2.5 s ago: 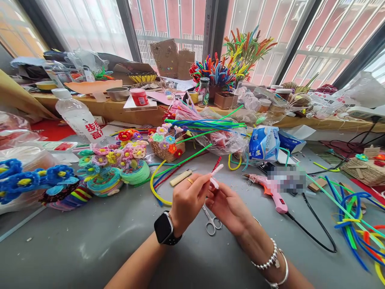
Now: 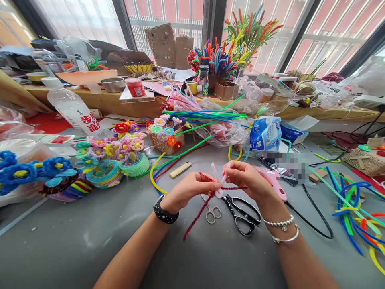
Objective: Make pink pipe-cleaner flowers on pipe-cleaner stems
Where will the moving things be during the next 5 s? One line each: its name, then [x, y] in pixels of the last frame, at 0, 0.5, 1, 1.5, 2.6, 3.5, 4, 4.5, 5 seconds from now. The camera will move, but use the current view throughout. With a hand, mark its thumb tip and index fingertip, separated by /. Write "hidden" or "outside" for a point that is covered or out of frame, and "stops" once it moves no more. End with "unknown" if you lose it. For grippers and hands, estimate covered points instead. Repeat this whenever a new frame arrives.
pink and red pipe-cleaner flower: [218, 189] [220, 188] [221, 192] [217, 178] [212, 171] stops
left hand: [222, 186]/[219, 192] [222, 186]/[219, 190] [225, 190]/[222, 194] [218, 178]/[217, 182] [211, 168]/[214, 171] [209, 166]/[210, 171] [210, 167]/[210, 173] stops
right hand: [225, 172]/[228, 174] [226, 172]/[223, 162] [220, 174]/[222, 176] [230, 157]/[222, 159] [224, 166]/[225, 161] [221, 173]/[212, 170] [220, 174]/[213, 172] [219, 174]/[212, 172] [218, 171]/[217, 175]

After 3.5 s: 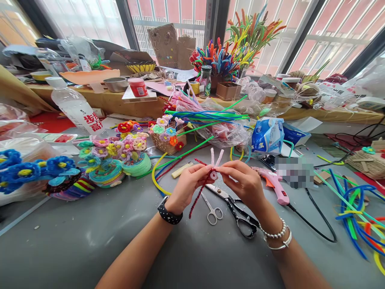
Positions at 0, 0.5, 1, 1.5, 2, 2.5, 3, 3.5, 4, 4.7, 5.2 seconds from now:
right hand: [224, 174]/[215, 170] [223, 175]/[215, 173] [221, 175]/[215, 173] [221, 172]/[219, 176] [225, 173]/[217, 169] [219, 173]/[220, 176] [226, 167]/[221, 163] [220, 172]/[217, 173] [222, 166]/[217, 173] [218, 173]/[217, 176] [223, 167]/[222, 173]

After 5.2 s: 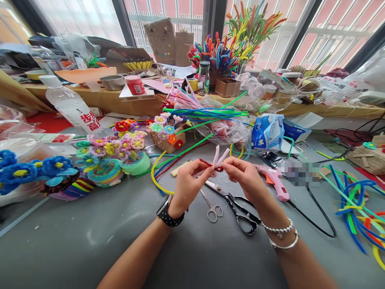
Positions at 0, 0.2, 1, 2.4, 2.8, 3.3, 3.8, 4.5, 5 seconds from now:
pink and red pipe-cleaner flower: [216, 167] [216, 168] [214, 168] [210, 162] [211, 173] [213, 176] [215, 182] [211, 168] [210, 167]
left hand: [215, 170]/[214, 171] [215, 169]/[213, 172] [213, 167]/[209, 174] [213, 165]/[215, 164] [214, 172]/[214, 178] [216, 176]/[214, 182] [217, 179]/[213, 185] [211, 164]/[215, 169] [208, 162]/[211, 167]
right hand: [222, 165]/[221, 171] [221, 167]/[220, 174] [219, 165]/[217, 164] [222, 162]/[221, 164] [218, 167]/[218, 163] [225, 160]/[218, 163] [222, 167]/[220, 173] [221, 166]/[222, 162] [220, 167]/[219, 161]

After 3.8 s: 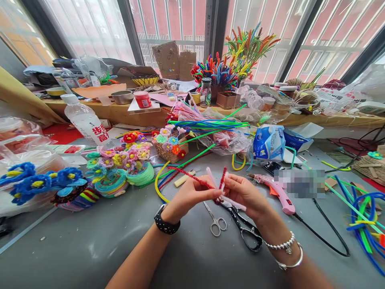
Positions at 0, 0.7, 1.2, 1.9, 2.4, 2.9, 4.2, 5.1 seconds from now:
pink and red pipe-cleaner flower: [219, 193] [214, 179] [214, 177] [213, 179] [213, 179] [214, 179] [214, 180] [214, 176]
left hand: [220, 190]/[217, 197] [214, 175]/[218, 179] [211, 173]/[215, 178] [213, 174]/[216, 181] [215, 175]/[217, 182] [215, 176]/[217, 181] [215, 176]/[217, 182] [214, 178]/[215, 179]
right hand: [225, 178]/[224, 184] [225, 177]/[226, 173] [223, 178]/[223, 172] [223, 184]/[215, 177] [221, 185]/[212, 178] [222, 178]/[218, 178] [224, 183]/[216, 179] [222, 178]/[218, 181]

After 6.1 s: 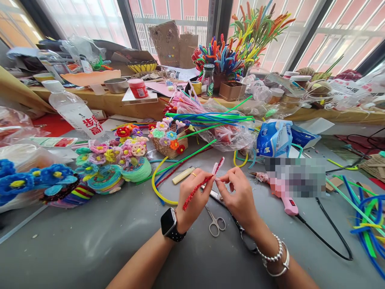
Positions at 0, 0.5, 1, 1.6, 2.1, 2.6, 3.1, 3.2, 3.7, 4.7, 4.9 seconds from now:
pink and red pipe-cleaner flower: [212, 177] [215, 175] [213, 177] [213, 178] [215, 177] [215, 179] [217, 179] [216, 178] [215, 179] [218, 210] [216, 188]
left hand: [213, 178]/[214, 182] [213, 177]/[214, 179] [215, 177]/[214, 181] [213, 180]/[215, 181] [216, 177]/[215, 181] [214, 176]/[215, 181] [217, 177]/[218, 180] [216, 177]/[217, 180] [216, 177]/[215, 183] [224, 215]/[217, 213] [219, 189]/[214, 191]
right hand: [219, 181]/[219, 185] [222, 177]/[218, 181] [224, 182]/[215, 178] [216, 181]/[219, 190] [220, 178]/[217, 184] [219, 178]/[216, 183] [221, 177]/[215, 185] [220, 178]/[216, 187] [223, 175]/[219, 177] [221, 195]/[226, 201] [231, 174]/[223, 185]

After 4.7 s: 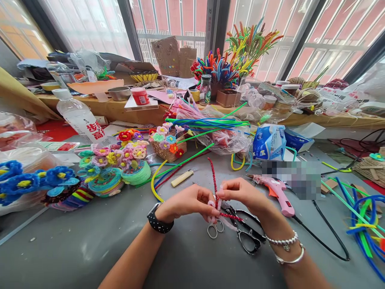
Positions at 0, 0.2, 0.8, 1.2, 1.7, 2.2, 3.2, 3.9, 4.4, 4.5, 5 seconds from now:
pink and red pipe-cleaner flower: [215, 210] [214, 189] [214, 186] [215, 184] [212, 183] [210, 182] [212, 182] [211, 182] [212, 182] [212, 181] [217, 180]
left hand: [221, 214]/[214, 213] [217, 190]/[211, 192] [216, 184]/[213, 189] [214, 180]/[214, 183] [212, 178]/[212, 183] [209, 176]/[212, 180] [212, 178]/[214, 181] [212, 178]/[213, 182] [213, 178]/[213, 182] [213, 177]/[212, 181] [212, 186]/[219, 183]
right hand: [219, 195]/[223, 202] [227, 175]/[221, 186] [229, 171]/[226, 180] [226, 177]/[224, 181] [221, 177]/[225, 176] [220, 185]/[213, 182] [224, 179]/[218, 175] [222, 186]/[210, 181] [222, 185]/[213, 180] [220, 184]/[213, 181] [214, 182]/[215, 189]

